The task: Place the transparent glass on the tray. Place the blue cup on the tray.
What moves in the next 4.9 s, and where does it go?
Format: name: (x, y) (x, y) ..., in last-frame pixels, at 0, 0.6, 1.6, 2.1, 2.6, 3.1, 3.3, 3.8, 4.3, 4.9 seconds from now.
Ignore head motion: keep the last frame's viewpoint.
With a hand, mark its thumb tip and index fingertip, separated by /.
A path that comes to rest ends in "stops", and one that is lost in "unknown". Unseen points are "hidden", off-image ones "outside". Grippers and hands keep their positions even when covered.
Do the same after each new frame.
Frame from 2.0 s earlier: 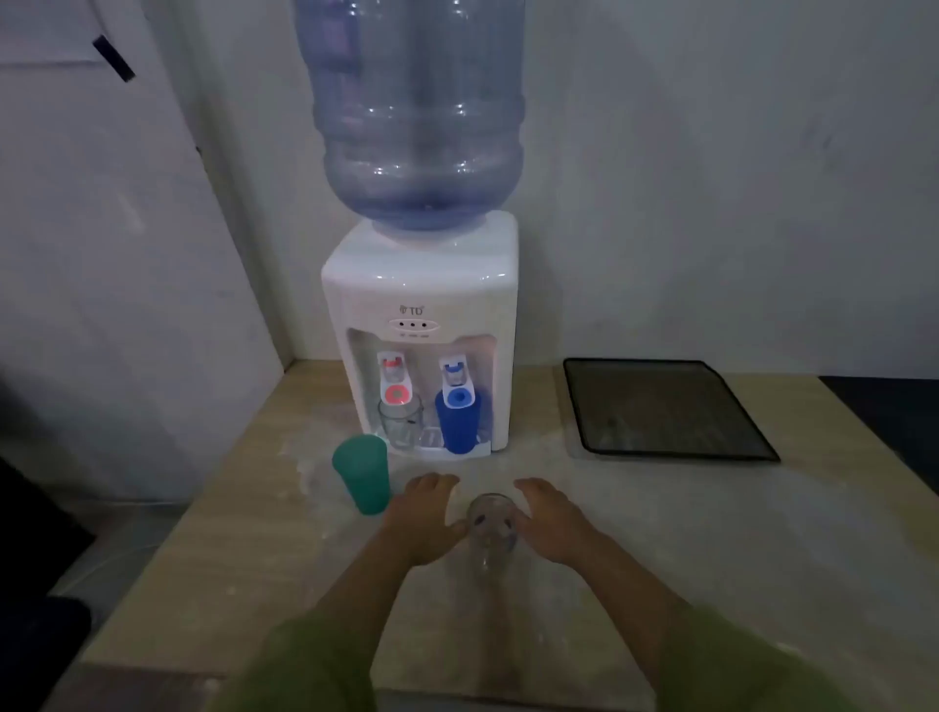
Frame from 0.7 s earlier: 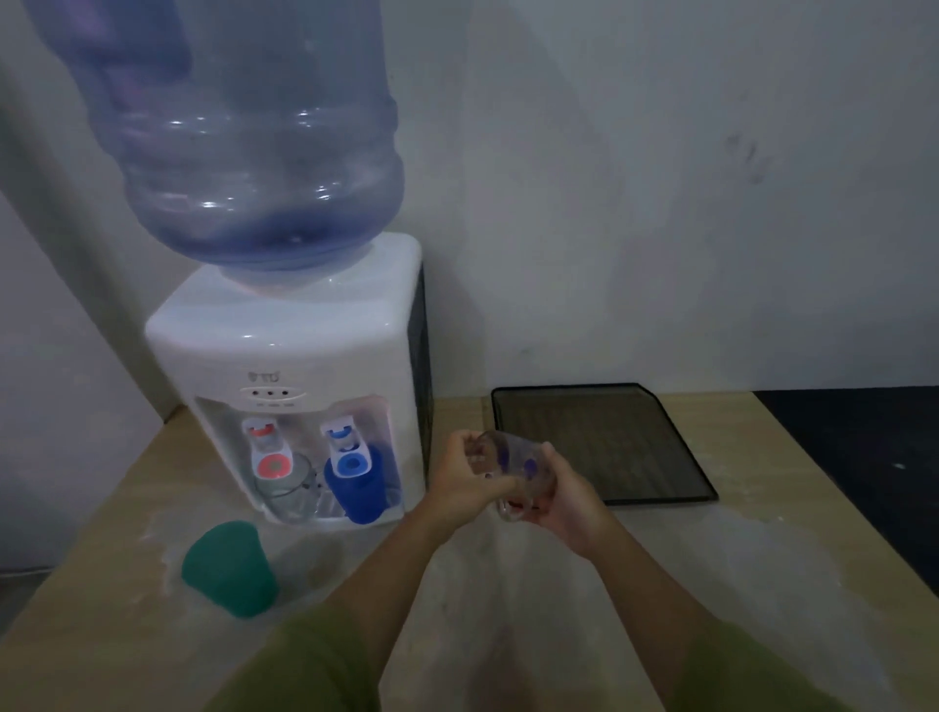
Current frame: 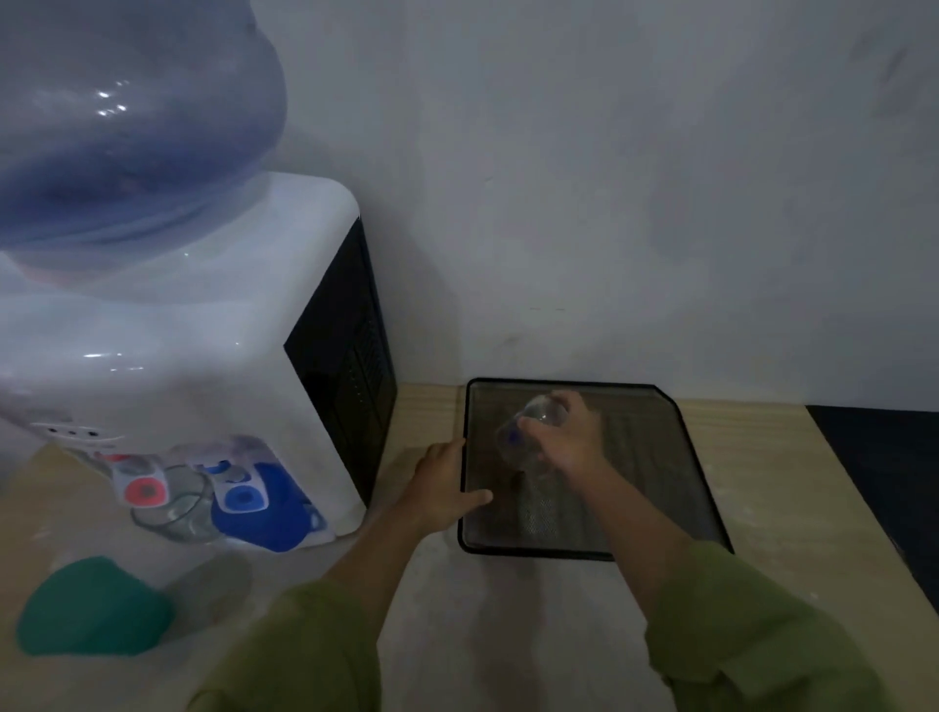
clear glass with blue dots: (530, 432) (505, 400) stops
blue plastic cup: (266, 509) (266, 509) (266, 509) (265, 509) (264, 543) (374, 562) (428, 534) (531, 479) (509, 484) (515, 480)
left hand: (494, 494)/(472, 439) (463, 476)/(468, 445) (361, 557)/(348, 536) (291, 534)/(239, 504) (291, 559)/(240, 525) (373, 557)/(351, 536) (427, 524)/(412, 516) (473, 545)/(472, 501) (466, 545)/(470, 505) (399, 609)/(402, 556)
right hand: (518, 419)/(544, 397) (491, 404)/(514, 372) (451, 486)/(464, 451) (400, 539)/(427, 492) (369, 581)/(399, 526) (375, 609)/(407, 560) (432, 575)/(456, 536) (527, 491)/(559, 464) (496, 491)/(523, 443) (446, 533)/(478, 478)

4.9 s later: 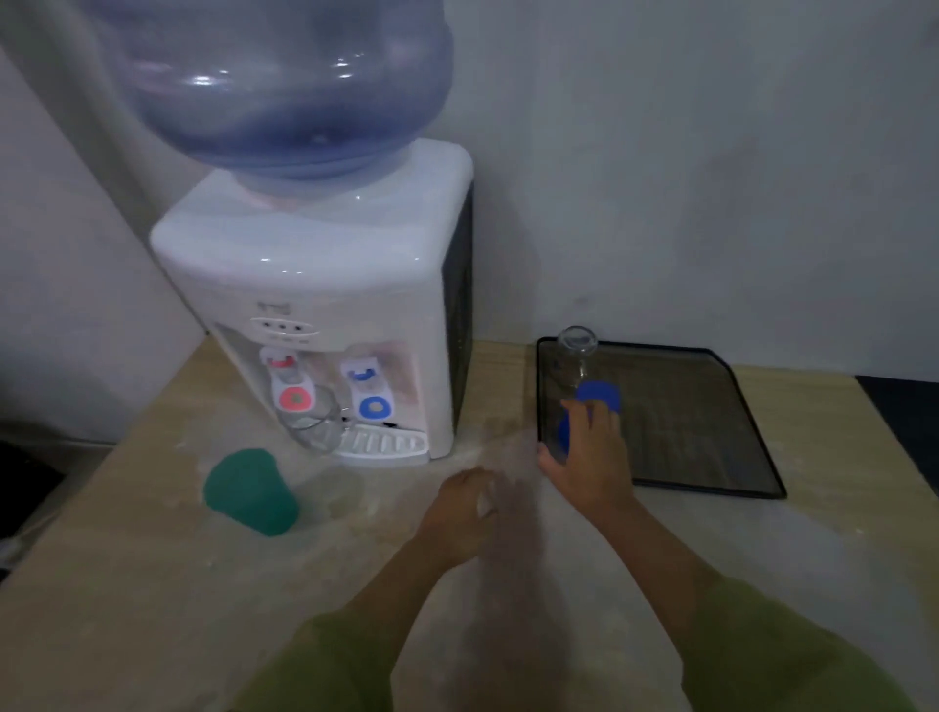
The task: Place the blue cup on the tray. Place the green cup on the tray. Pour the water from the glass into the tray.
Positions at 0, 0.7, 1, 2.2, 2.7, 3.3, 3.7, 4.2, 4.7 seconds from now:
green plastic cup: (251, 492) (251, 492) (258, 493) (568, 399) (686, 383) (657, 428) (669, 423) stops
left hand: (496, 510)/(494, 472) (249, 578)/(224, 541) (261, 583)/(229, 540) (581, 397)/(535, 370) (597, 456)/(578, 422) (577, 493)/(558, 433) (509, 497)/(500, 456) (338, 456)/(279, 434) (340, 432)/(300, 409)
right hand: (541, 447)/(567, 405) (269, 527)/(259, 470) (275, 504)/(282, 489) (585, 456)/(609, 408) (684, 396)/(725, 378) (647, 422)/(677, 378) (613, 415)/(626, 392) (480, 538)/(487, 481) (471, 561)/(488, 487)

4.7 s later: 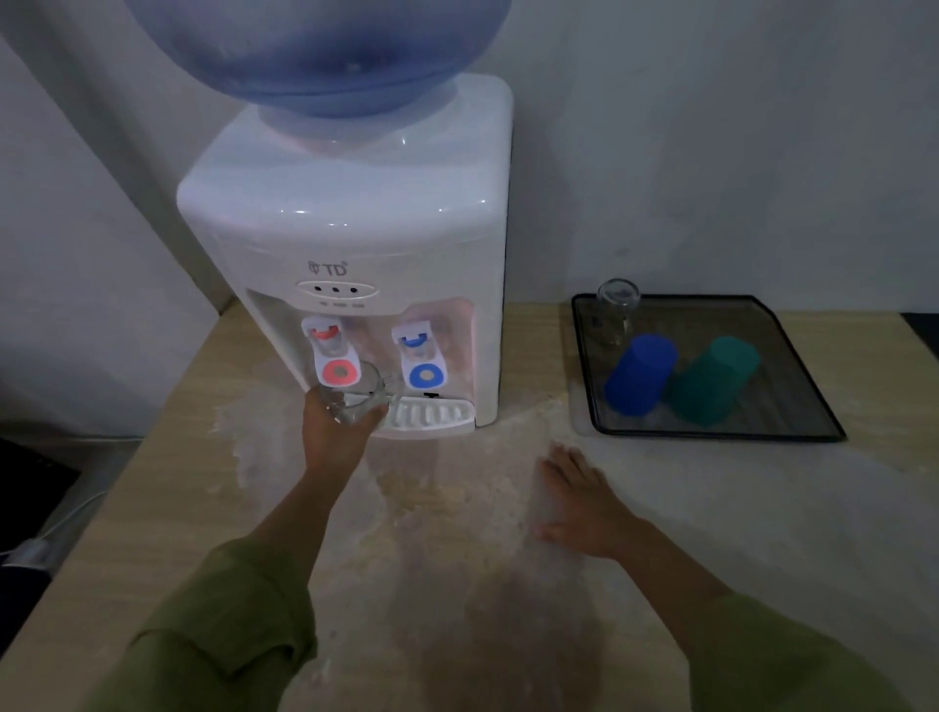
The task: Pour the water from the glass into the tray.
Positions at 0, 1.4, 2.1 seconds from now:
clear glass mug with handle: (352, 393) (626, 328) (706, 284)
left hand: (385, 405)/(338, 384) (630, 375)/(621, 288) (691, 297)/(713, 256)
right hand: (532, 526)/(539, 451) (677, 317)/(669, 337) (767, 336)/(768, 334)

